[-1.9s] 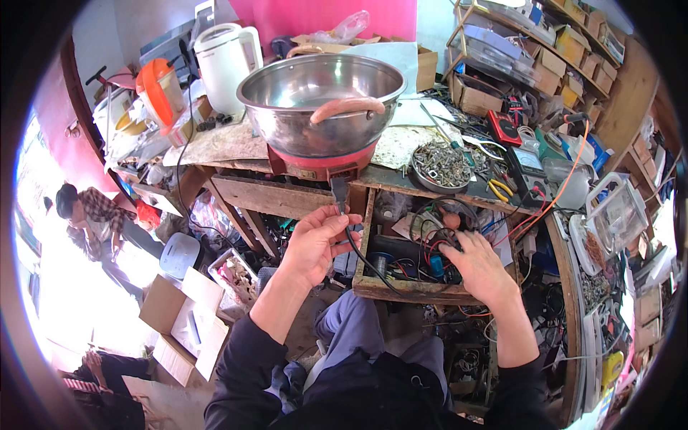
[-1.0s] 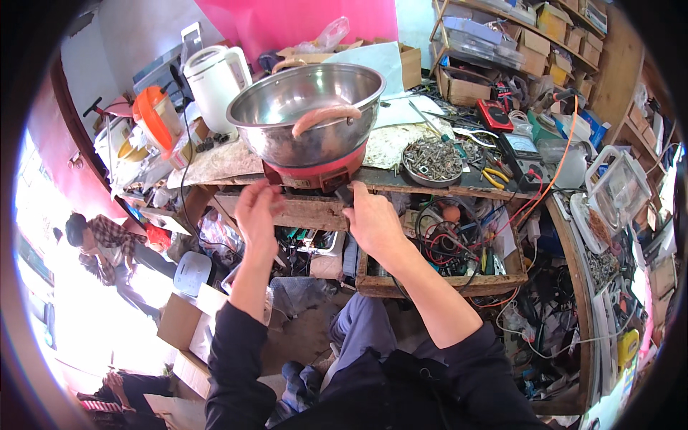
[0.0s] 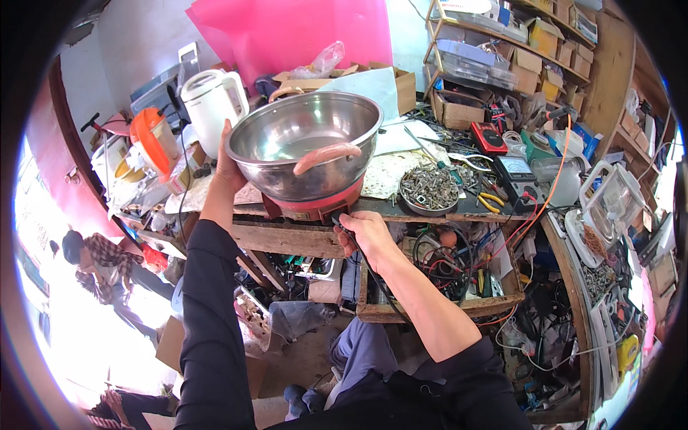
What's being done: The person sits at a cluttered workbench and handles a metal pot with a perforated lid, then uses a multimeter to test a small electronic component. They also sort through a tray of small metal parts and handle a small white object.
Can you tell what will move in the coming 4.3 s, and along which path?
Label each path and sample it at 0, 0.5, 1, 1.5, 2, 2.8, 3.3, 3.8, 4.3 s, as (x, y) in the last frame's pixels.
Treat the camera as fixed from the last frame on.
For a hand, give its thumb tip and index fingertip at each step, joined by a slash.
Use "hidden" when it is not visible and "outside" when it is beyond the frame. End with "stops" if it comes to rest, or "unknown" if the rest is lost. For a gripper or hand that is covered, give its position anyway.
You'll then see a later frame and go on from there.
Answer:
steel electric pot with red base: (305, 153) (305, 154) (295, 141) (313, 152) stops
black power cord: (381, 285) (376, 290) (340, 277) (388, 319) (395, 323) (377, 284) (394, 288) (391, 290) (420, 311)
left hand: (228, 118)/(263, 121) (231, 122)/(258, 125) (224, 120)/(248, 121) (241, 210)/(258, 216) (334, 278)/(337, 281) (384, 314)/(381, 295) (384, 319)/(376, 295) (390, 321)/(379, 297) (400, 333)/(388, 318)
right hand: (342, 214)/(339, 230) (341, 215)/(339, 226) (343, 204)/(348, 230) (458, 287)/(463, 270) (512, 271)/(517, 258) (480, 301)/(484, 299) (498, 265)/(497, 273) (499, 264)/(495, 272) (505, 269)/(499, 270)

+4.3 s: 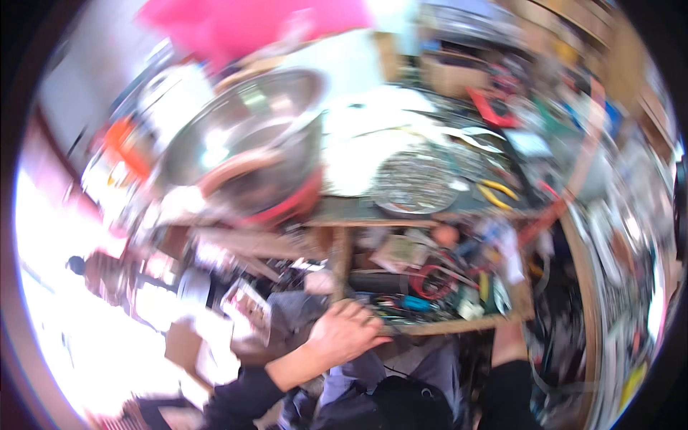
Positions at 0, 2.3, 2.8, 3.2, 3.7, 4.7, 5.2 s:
black power cord: (396, 331) (350, 347) stops
left hand: (384, 341)/(370, 324) (252, 208)/(240, 200) (260, 214)/(245, 212) (384, 295)/(372, 286) (408, 291)/(390, 289) (409, 288)/(392, 284) (371, 294)/(367, 290)

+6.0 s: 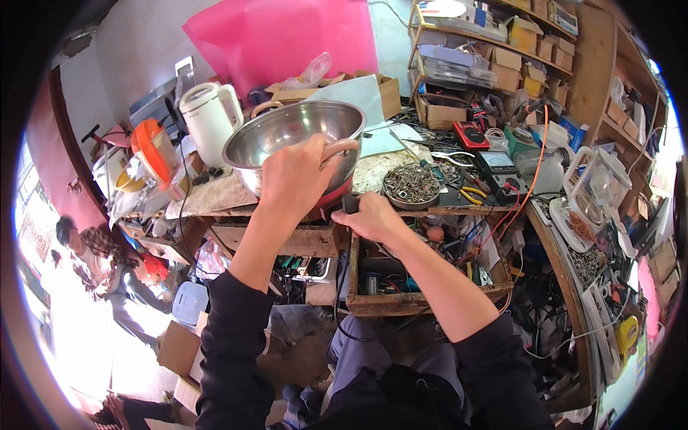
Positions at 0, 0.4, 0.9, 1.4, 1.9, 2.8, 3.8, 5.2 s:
steel electric pot with red base: (296, 154) (289, 150) (306, 157) (310, 162) (311, 159) (319, 154) (215, 153) (165, 321)
black power cord: (339, 306) (326, 297) (410, 336) (482, 340) (490, 295) (538, 280) hidden hidden
left hand: (335, 158)/(319, 155) (331, 158)/(314, 160) (325, 154)/(333, 145) (304, 145)/(309, 134) (302, 150)/(299, 142) (318, 151)/(320, 141) (188, 126)/(178, 103) (147, 299)/(135, 283)
right hand: (335, 216)/(361, 227) (331, 218)/(340, 232) (398, 293)/(408, 306) (473, 338)/(486, 326) (501, 312)/(502, 300) (552, 270)/(562, 265) (518, 281)/(530, 269) (485, 267)/(480, 258)

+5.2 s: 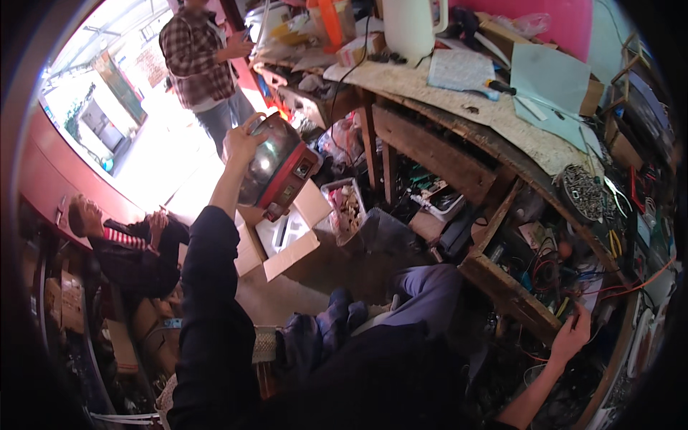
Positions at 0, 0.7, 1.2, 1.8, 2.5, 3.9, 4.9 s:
steel electric pot with red base: (271, 167) (279, 209) (270, 213) (263, 207) (302, 127) stops
left hand: (264, 138)/(259, 119) (273, 194)/(268, 179) (255, 197)/(252, 195) (259, 207)/(250, 192) (381, 165)/(385, 141) (575, 227)/(576, 156) (574, 227)/(569, 153)
right hand: (574, 315)/(577, 304) (568, 317)/(571, 308) (567, 294)/(571, 285) (547, 185)/(543, 175) (541, 171)/(541, 175) (583, 178)/(577, 164) (586, 167)/(580, 162)

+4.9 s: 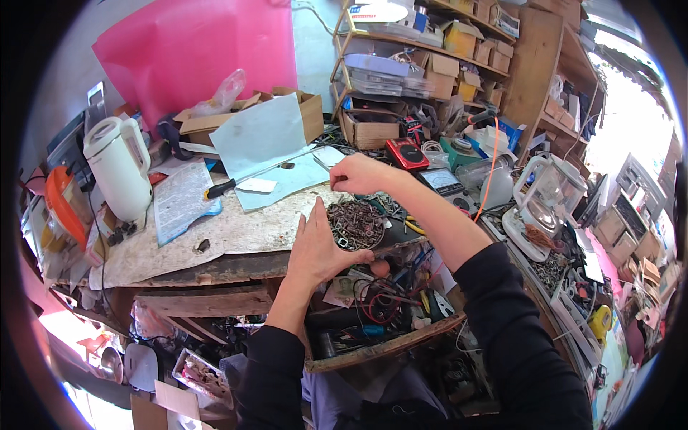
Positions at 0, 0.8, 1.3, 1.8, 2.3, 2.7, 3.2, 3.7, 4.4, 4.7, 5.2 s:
handful of small metal parts: hidden hidden hidden hidden hidden (380, 200) (382, 196) (386, 191) (388, 187) (368, 184) hidden
right hand: (340, 192)/(332, 192) (345, 202)/(342, 197) (343, 193)/(340, 188) (364, 204)/(356, 197) (360, 207)/(352, 196) (396, 222)/(369, 196) (389, 210)/(376, 195) (395, 203)/(381, 194) (392, 202)/(386, 195) (375, 200)/(367, 193) (396, 207)/(382, 196)

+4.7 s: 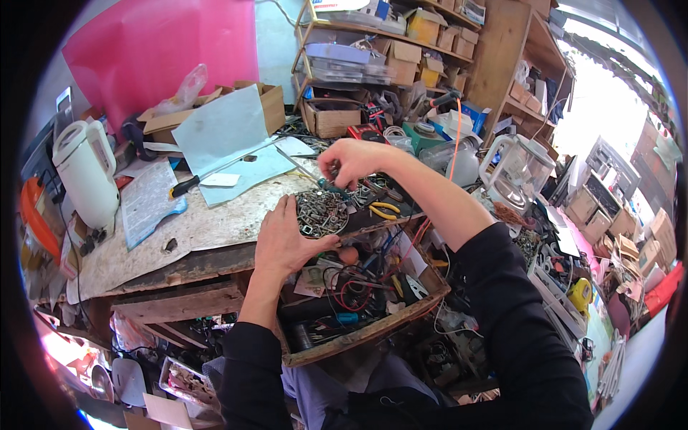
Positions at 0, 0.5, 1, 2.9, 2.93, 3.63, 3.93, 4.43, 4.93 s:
left hand: (331, 240)/(286, 195) (330, 237)/(288, 190) (332, 239)/(321, 202) (331, 240)/(299, 197) (330, 241)/(299, 197) (329, 239)/(295, 193) stops
right hand: (341, 186)/(333, 180) (363, 193)/(348, 183) (357, 197)/(348, 190) (333, 190)/(322, 187) (334, 188)/(324, 185) (335, 182)/(317, 176) (337, 191)/(322, 188) (340, 192)/(331, 189) (327, 193)/(319, 188)

